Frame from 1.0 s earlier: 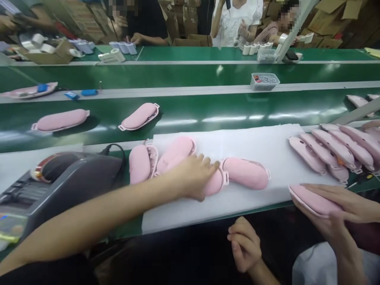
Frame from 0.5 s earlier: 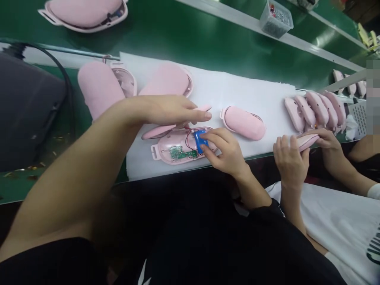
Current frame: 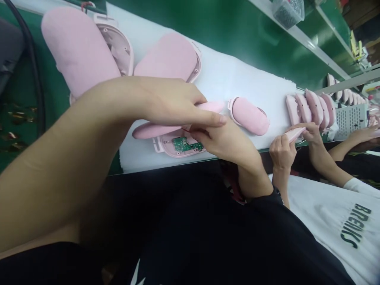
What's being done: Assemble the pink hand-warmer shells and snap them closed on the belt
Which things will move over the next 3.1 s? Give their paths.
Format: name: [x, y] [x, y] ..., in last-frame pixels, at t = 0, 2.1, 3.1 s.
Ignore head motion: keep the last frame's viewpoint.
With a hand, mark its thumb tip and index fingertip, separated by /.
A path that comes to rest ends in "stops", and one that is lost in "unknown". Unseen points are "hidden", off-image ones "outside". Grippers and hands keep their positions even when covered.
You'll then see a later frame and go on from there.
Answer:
right hand: [194, 129]/[187, 131] [190, 147]/[183, 143] [154, 159]/[149, 159]

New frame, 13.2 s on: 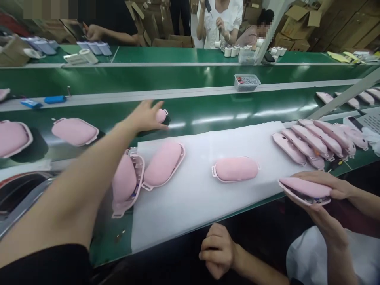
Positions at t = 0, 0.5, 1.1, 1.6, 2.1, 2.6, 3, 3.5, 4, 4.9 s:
right hand: [207, 257]/[200, 259] [217, 221]/[208, 223] [184, 211]/[183, 206] [177, 195]/[185, 199] [179, 226]/[188, 207] [182, 205]/[181, 206] [185, 203]/[182, 207] [183, 206]/[181, 207] [185, 202]/[186, 205] [187, 214]/[182, 209]

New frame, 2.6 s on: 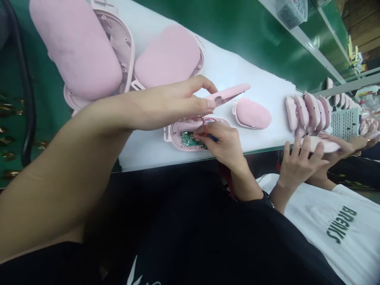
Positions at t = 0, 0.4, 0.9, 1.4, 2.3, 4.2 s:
pink hand-warmer shell: [200, 130] [203, 130] [206, 130] [206, 131] [201, 130] [198, 120]
right hand: [195, 134]/[193, 135] [197, 134]/[191, 138] [195, 136]/[191, 136] [198, 133]/[198, 136] [208, 144]/[198, 137] [194, 128]/[192, 133]

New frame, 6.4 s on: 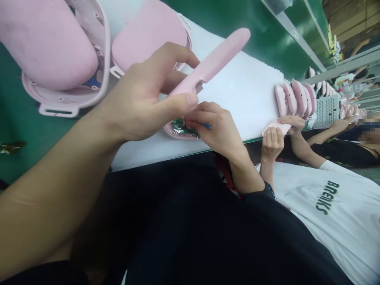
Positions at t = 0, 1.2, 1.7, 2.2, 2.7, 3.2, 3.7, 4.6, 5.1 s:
pink hand-warmer shell: [193, 111] [205, 128] [265, 100] [265, 100] hidden hidden hidden hidden hidden
pink hand-warmer shell: hidden outside outside [192, 128] [184, 127] [188, 129] [190, 130] [194, 128] [194, 127]
left hand: [192, 102]/[199, 72] [193, 146]/[201, 121] unknown

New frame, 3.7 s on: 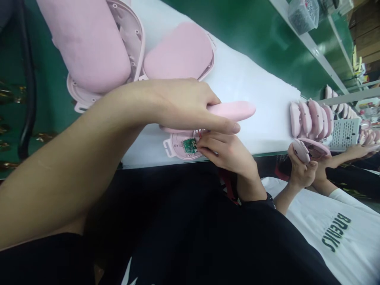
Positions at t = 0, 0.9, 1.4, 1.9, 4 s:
pink hand-warmer shell: [199, 136] [203, 135] [203, 134] [196, 136] [208, 134]
left hand: [236, 132]/[202, 127] [229, 130]/[204, 127] [228, 129]/[200, 127] [239, 125]/[201, 129] [221, 150]/[206, 119]
right hand: [200, 147]/[196, 149] [201, 140]/[196, 145] [198, 143]/[191, 145] [218, 129]/[213, 122] unknown

